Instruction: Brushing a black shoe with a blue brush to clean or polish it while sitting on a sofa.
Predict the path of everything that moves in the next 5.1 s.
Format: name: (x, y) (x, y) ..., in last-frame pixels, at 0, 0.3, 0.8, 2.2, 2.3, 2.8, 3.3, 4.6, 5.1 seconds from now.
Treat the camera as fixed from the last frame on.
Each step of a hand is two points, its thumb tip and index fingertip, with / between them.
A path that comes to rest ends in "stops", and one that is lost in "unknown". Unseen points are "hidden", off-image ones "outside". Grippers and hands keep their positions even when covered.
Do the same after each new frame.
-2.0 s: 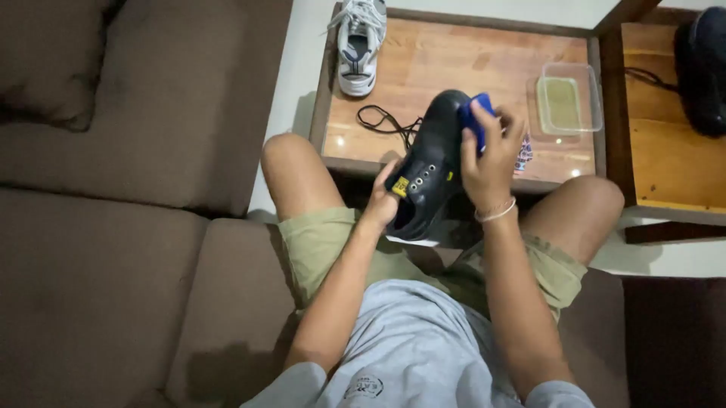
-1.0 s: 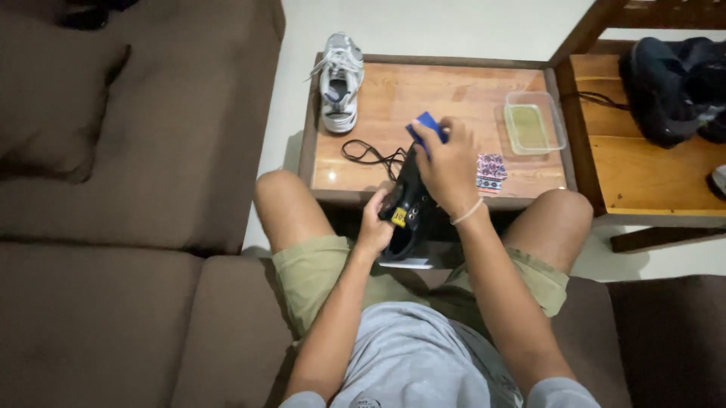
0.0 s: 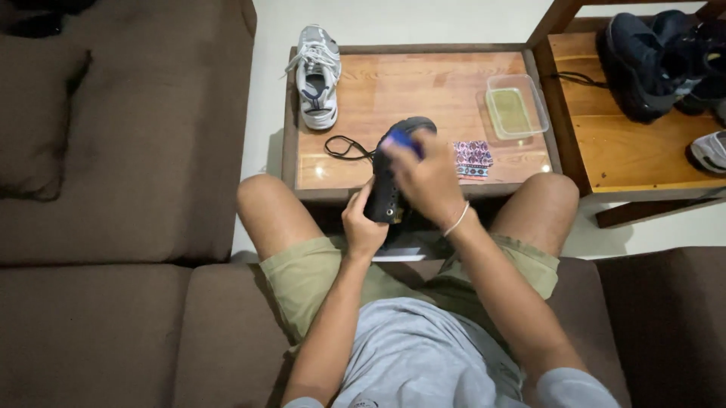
black shoe with yellow tag: (392, 181) (388, 166) (374, 170) (398, 177) (401, 186) (404, 190) (390, 170) (405, 181) (404, 178)
blue brush: (400, 144) (392, 184) (393, 214) (400, 214) (422, 177) (431, 156) (415, 182) (419, 197) (405, 183)
left hand: (385, 203)/(373, 175) (371, 200)/(364, 182) (409, 200)/(412, 191) (384, 201)/(384, 185) (388, 204)/(389, 187) (388, 203)/(391, 188) (381, 206)/(381, 192) (393, 211)/(381, 182) (392, 208)/(380, 183)
right hand: (398, 159)/(386, 143) (388, 201)/(380, 184) (387, 230)/(383, 212) (398, 229)/(391, 212) (416, 190)/(411, 170) (423, 170)/(421, 146) (409, 196)/(406, 174) (414, 210)/(409, 190) (407, 199)/(397, 181)

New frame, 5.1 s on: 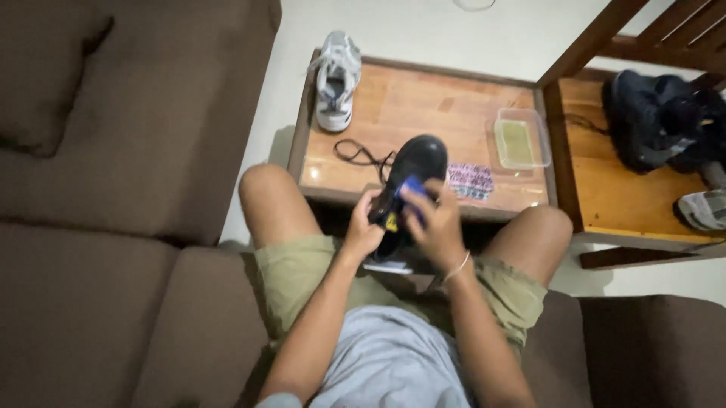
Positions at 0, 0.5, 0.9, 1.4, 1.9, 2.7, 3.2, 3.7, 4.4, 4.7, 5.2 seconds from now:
black shoe with yellow tag: (408, 190) (414, 191) (404, 215) (401, 214) (401, 218) (396, 214) (372, 191) (377, 188) stops
blue brush: (411, 195) (438, 195) (424, 214) (428, 220) (393, 210) (404, 169) (389, 174) (399, 184) (443, 194) (430, 195) (438, 194)
left hand: (393, 219)/(384, 192) (368, 228)/(385, 183) (397, 214)/(400, 194) (412, 223)/(401, 197) (407, 224)/(400, 197) (419, 222)/(400, 184) (359, 185)/(372, 175) (374, 190)/(361, 174) (367, 188)/(346, 178) (363, 185)/(344, 176) (360, 188)/(350, 175)
right hand: (410, 211)/(404, 192) (434, 210)/(438, 186) (422, 226)/(420, 204) (423, 235)/(412, 219) (395, 225)/(378, 210) (405, 180)/(394, 156) (382, 193)/(373, 166) (386, 195)/(385, 171) (430, 201)/(441, 179) (414, 203)/(419, 180) (427, 202)/(433, 180)

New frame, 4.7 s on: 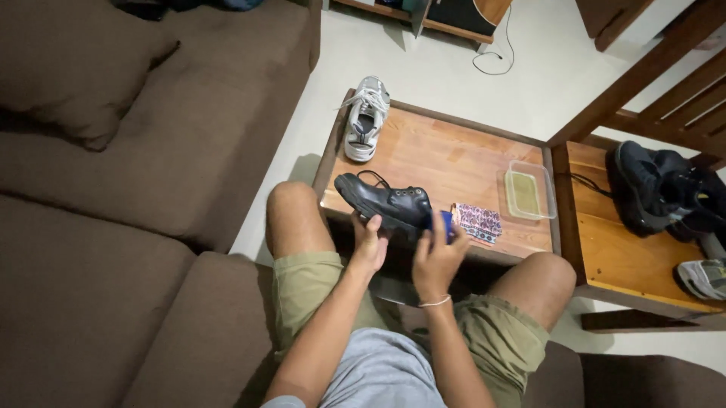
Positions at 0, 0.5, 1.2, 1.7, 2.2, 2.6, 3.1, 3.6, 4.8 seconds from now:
black shoe with yellow tag: (391, 207) (393, 212) (385, 212) (381, 211) (392, 216) (417, 213) (422, 218) (420, 227) (404, 225)
blue brush: (444, 227) (451, 227) (444, 236) (437, 244) (434, 253) (435, 244) (421, 239) (429, 235) (434, 184)
left hand: (382, 210)/(364, 201) (380, 212)/(370, 200) (375, 200)/(397, 203) (373, 200)/(399, 204) (386, 200)/(407, 211) (408, 234)/(408, 211) (413, 242)/(411, 207) (400, 234)/(408, 213) (383, 226)/(393, 216)
right hand: (427, 233)/(435, 212) (440, 233)/(448, 213) (437, 246)/(442, 225) (427, 253)/(435, 230) (428, 265)/(432, 243) (430, 258)/(431, 235) (411, 254)/(405, 236) (422, 250)/(417, 229) (426, 200)/(418, 177)

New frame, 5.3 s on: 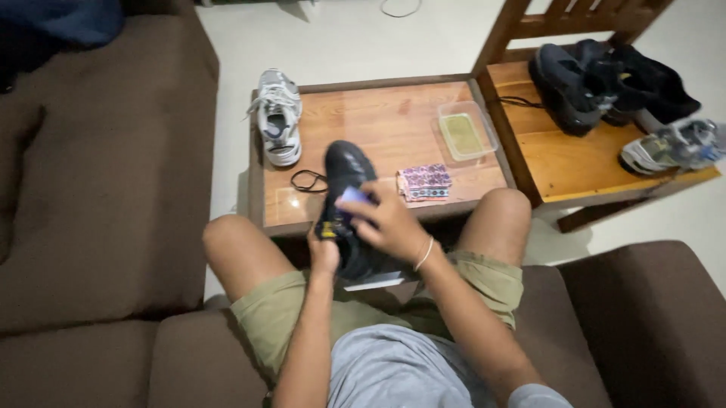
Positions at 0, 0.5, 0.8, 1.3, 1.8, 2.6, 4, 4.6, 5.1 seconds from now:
black shoe with yellow tag: (348, 212) (346, 209) (354, 212) (360, 216) (362, 217) (359, 214) (378, 223) (365, 209) (364, 212)
blue brush: (354, 202) (358, 221) (369, 194) (377, 186) (387, 184) (384, 193) (406, 160) (386, 214) (379, 221)
left hand: (326, 218)/(335, 210) (340, 211)/(353, 207) (333, 221)/(342, 213) (342, 221)/(348, 205) (340, 221)/(351, 214) (345, 222)/(356, 219) (362, 228)/(363, 201) (334, 216)/(346, 212) (343, 220)/(353, 213)
right hand: (355, 221)/(340, 204) (354, 240)/(342, 222) (365, 212)/(355, 188) (372, 200)/(363, 179) (384, 195)/(377, 172) (380, 209)/(367, 191) (402, 173)/(393, 151) (381, 231)/(371, 211) (374, 237)/(363, 220)

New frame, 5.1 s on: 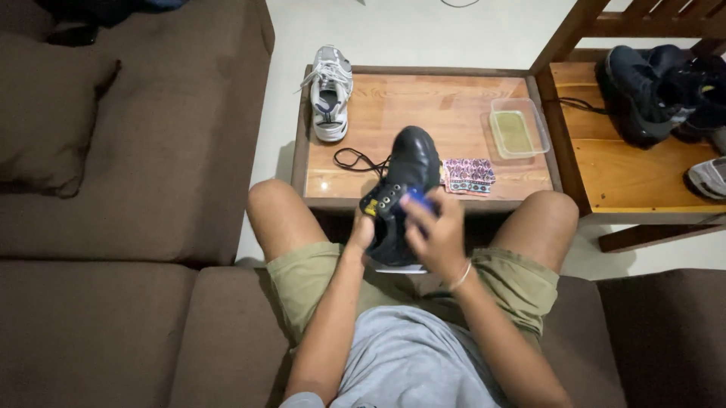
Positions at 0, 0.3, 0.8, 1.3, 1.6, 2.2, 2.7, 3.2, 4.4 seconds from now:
black shoe with yellow tag: (402, 195) (409, 205) (408, 205) (403, 200) (413, 202) (407, 198) (408, 201) (409, 201) (379, 183)
blue brush: (417, 204) (443, 188) (447, 159) (422, 164) (450, 147) (400, 187) (445, 157) (445, 161) (392, 238)
left hand: (379, 200)/(390, 194) (387, 201)/(398, 199) (385, 205)/(396, 203) (385, 214)/(387, 181) (392, 220)/(393, 182) (391, 220)/(385, 193) (394, 219)/(392, 191) (385, 213)/(394, 201) (352, 222)/(358, 213)
right hand: (410, 220)/(402, 200) (434, 199)/(433, 178) (440, 170)/(436, 148) (418, 182)/(407, 164) (443, 161)/(434, 140) (397, 201)/(384, 186) (438, 170)/(435, 150) (437, 174)/(438, 150) (388, 256)/(378, 240)

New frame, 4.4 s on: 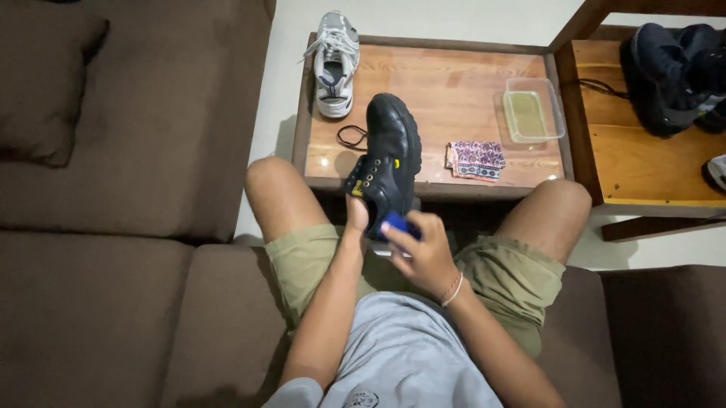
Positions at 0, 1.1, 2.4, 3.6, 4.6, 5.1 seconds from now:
black shoe with yellow tag: (386, 168) (419, 192) (411, 201) (419, 215) (414, 210) (380, 172)
blue brush: (398, 228) (473, 144) (454, 149) (432, 132) (457, 128) (438, 196)
left hand: (355, 207)/(362, 198) (400, 206)/(398, 180) (420, 229)/(412, 182) (427, 227)/(416, 184) (415, 190)/(401, 186) (381, 177)/(353, 157)
right hand: (393, 246)/(383, 229) (460, 158)/(462, 128) (450, 165)/(442, 140) (426, 147)/(415, 126) (451, 138)/(448, 108) (425, 208)/(428, 184)

